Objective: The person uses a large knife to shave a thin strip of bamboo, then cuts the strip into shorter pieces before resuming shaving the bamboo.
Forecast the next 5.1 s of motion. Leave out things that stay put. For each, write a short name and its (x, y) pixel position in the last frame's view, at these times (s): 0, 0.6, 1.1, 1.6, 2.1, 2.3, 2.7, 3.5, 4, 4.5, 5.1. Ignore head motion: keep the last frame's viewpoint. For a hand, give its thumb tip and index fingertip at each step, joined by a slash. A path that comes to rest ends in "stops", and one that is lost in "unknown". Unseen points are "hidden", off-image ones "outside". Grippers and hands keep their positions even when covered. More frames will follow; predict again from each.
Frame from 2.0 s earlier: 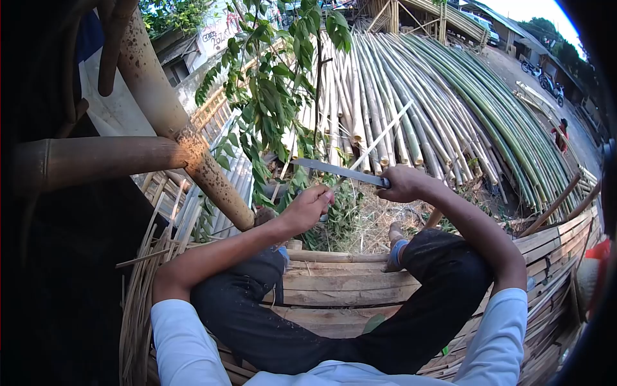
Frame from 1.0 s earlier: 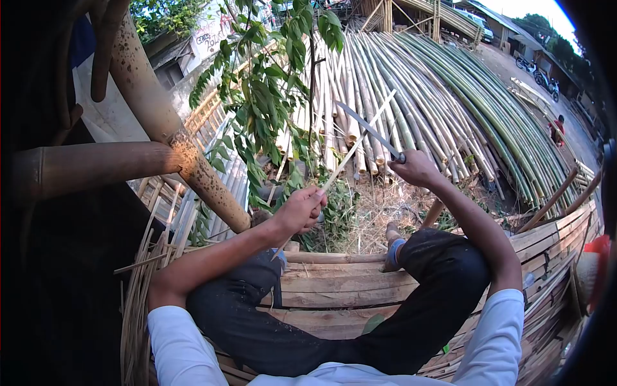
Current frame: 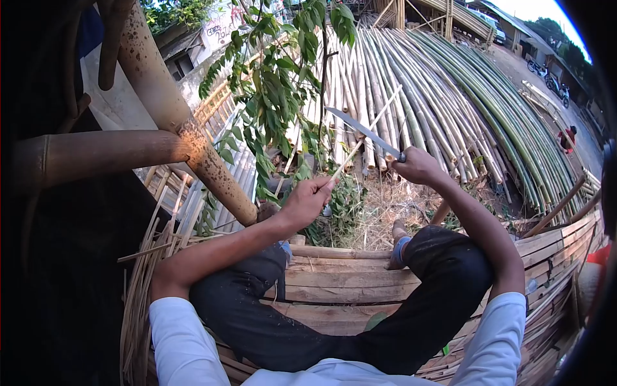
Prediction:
large knife with dark handle: (369, 134) (329, 150) (352, 102) (317, 125) (317, 125) (333, 115) (319, 138) (349, 139) (435, 93) (323, 163) (362, 122)
thin bamboo strip: (335, 177) (345, 175) (366, 183) (336, 175) (335, 167) (325, 162) (322, 162) (330, 169) (332, 171) (331, 174) (327, 168)
left hand: (333, 181)/(341, 181) (335, 186)/(336, 181) (358, 188)/(346, 171) (324, 152)/(341, 152) (335, 163)/(342, 158) (322, 152)/(329, 152) (323, 150)/(328, 165) (331, 160)/(337, 172) (334, 164)/(336, 177) stops
right hand: (395, 161)/(406, 168) (365, 171)/(372, 159) (353, 150)/(363, 162) (327, 185)/(333, 193) (334, 185)/(337, 193) (344, 170)/(342, 175) (361, 159)/(370, 156) (391, 154)/(393, 153) (427, 124)/(428, 139) (366, 174)/(373, 171) (395, 152)/(401, 156)

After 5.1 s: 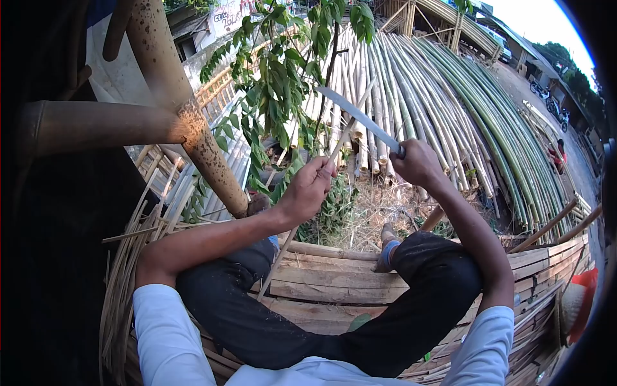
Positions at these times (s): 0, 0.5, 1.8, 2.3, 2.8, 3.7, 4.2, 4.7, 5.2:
large knife with dark handle: (366, 122) (342, 143) hidden hidden hidden (403, 65) (365, 74) (336, 138) (348, 132)
thin bamboo strip: (329, 164) (336, 164) hidden hidden (342, 162) (350, 178) (342, 165) (330, 161) (326, 165)
left hand: (332, 162)/(335, 175) (340, 162)/(348, 170) unknown
right hand: (396, 156)/(401, 160) (380, 165)/(386, 164) unknown

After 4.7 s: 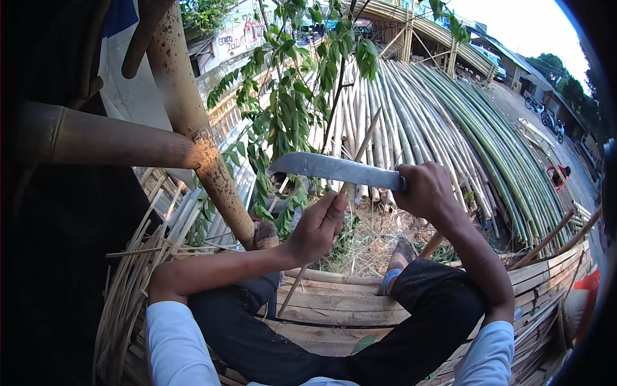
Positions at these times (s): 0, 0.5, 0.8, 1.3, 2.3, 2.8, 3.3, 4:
large knife with dark handle: (345, 171) (355, 165) (409, 131) (333, 184) (346, 181) (370, 165) (431, 146) (340, 190)
thin bamboo strip: (341, 193) (338, 196) (341, 198) (332, 197) (328, 197) (325, 200) (321, 201) (328, 204)
left hand: (342, 199)/(340, 215) (341, 195)/(339, 212) (340, 201)/(338, 218) (335, 190)/(341, 206) (336, 193)/(334, 194) (331, 194)/(326, 203) (326, 196)/(321, 205) (335, 197)/(334, 204)
right hand: (395, 186)/(399, 184) (402, 186)/(402, 185) (420, 162)/(427, 178) (384, 196)/(388, 192) (396, 191)/(401, 191) (412, 188)/(414, 187) (432, 175)/(435, 183) (386, 204)/(389, 200)

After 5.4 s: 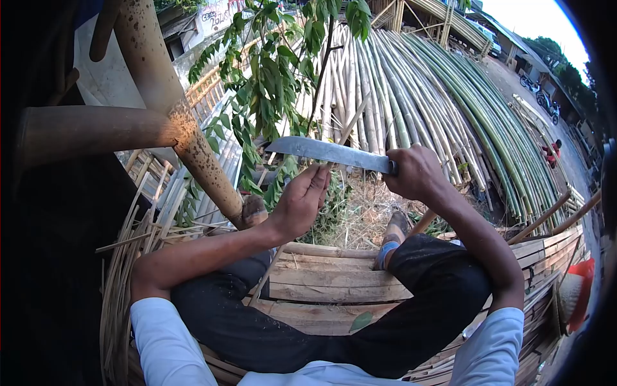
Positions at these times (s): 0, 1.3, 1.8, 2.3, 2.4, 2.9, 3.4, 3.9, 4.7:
large knife with dark handle: (337, 154) (382, 116) (355, 137) (319, 165) (321, 168) (313, 177) (342, 139) (315, 177) (378, 111)
thin bamboo strip: (321, 179) (317, 182) (316, 173) (327, 182) (328, 182) (329, 190) (327, 185) (331, 188) (328, 184)
left hand: (326, 167)/(330, 183) (324, 171)/(326, 189) (319, 158)/(328, 175) (329, 171)/(333, 184) (330, 174)/(336, 188) (332, 172)/(327, 199) stops
right hand: (390, 172)/(394, 168) (404, 151)/(410, 159) (383, 163)/(389, 164) (361, 183)/(368, 176) (363, 184)/(370, 178) (365, 184)/(368, 179) (382, 166)/(387, 166) (371, 184)/(374, 177) (399, 149)/(405, 156)

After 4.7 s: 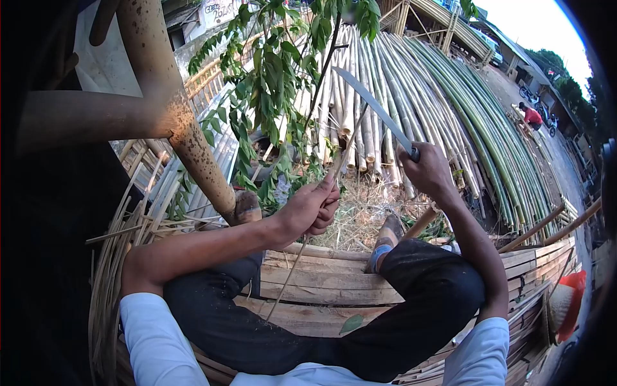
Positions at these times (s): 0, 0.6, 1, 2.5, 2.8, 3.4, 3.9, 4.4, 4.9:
large knife with dark handle: (381, 113) (320, 181) (369, 115) (337, 160) (352, 137) (357, 131) (419, 104) (367, 108) (439, 82)
thin bamboo strip: (328, 185) (325, 192) (324, 188) (323, 186) (322, 185) (321, 188) (320, 187) (340, 182) (339, 182)
left hand: (329, 169)/(325, 200) (333, 183)/(322, 200) (327, 170)/(323, 199) (331, 168)/(322, 195) (329, 168)/(322, 196) (326, 166)/(315, 199) (328, 168)/(314, 201) (342, 178)/(331, 203) (334, 178)/(327, 202)
right hand: (401, 153)/(406, 161) (374, 187)/(377, 183) (399, 155)/(403, 160) (387, 174)/(390, 171) (395, 164)/(400, 166) (388, 161)/(394, 161) (411, 144)/(410, 154) (361, 156)/(364, 160) (407, 125)/(400, 137)

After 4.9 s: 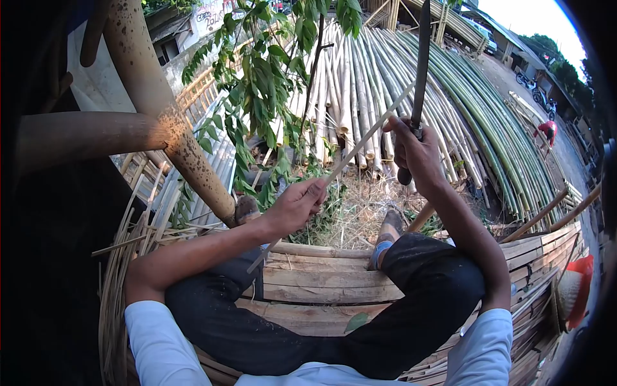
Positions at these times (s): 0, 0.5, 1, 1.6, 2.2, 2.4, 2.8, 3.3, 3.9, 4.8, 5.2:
large knife with dark handle: (421, 72) (308, 170) (322, 165) (343, 153) (421, 111) (369, 114) (315, 175) (358, 130) (321, 168) (346, 152) (421, 116)
thin bamboo strip: (328, 180) (324, 173) (320, 174) (316, 173) (318, 181) (320, 177) (324, 182) (317, 182) (318, 179) (318, 174) (316, 188)
left hand: (323, 177)/(319, 201) (320, 170)/(313, 196) (317, 168)/(311, 193) (312, 166)/(308, 193) (312, 172)/(308, 200) (316, 171)/(316, 196) (326, 183)/(331, 196) (321, 183)/(319, 195) (320, 178)/(322, 189) (319, 176)/(317, 192) (318, 185)/(316, 202)
right hand: (392, 118)/(387, 131) (360, 181)/(367, 175) (377, 173)/(381, 170) (390, 169)/(393, 166) (418, 143)/(422, 158) (389, 153)/(398, 160) (365, 185)/(370, 180) (388, 162)/(398, 169) (366, 181)/(372, 175) (389, 173)/(390, 169) (415, 145)/(422, 162)

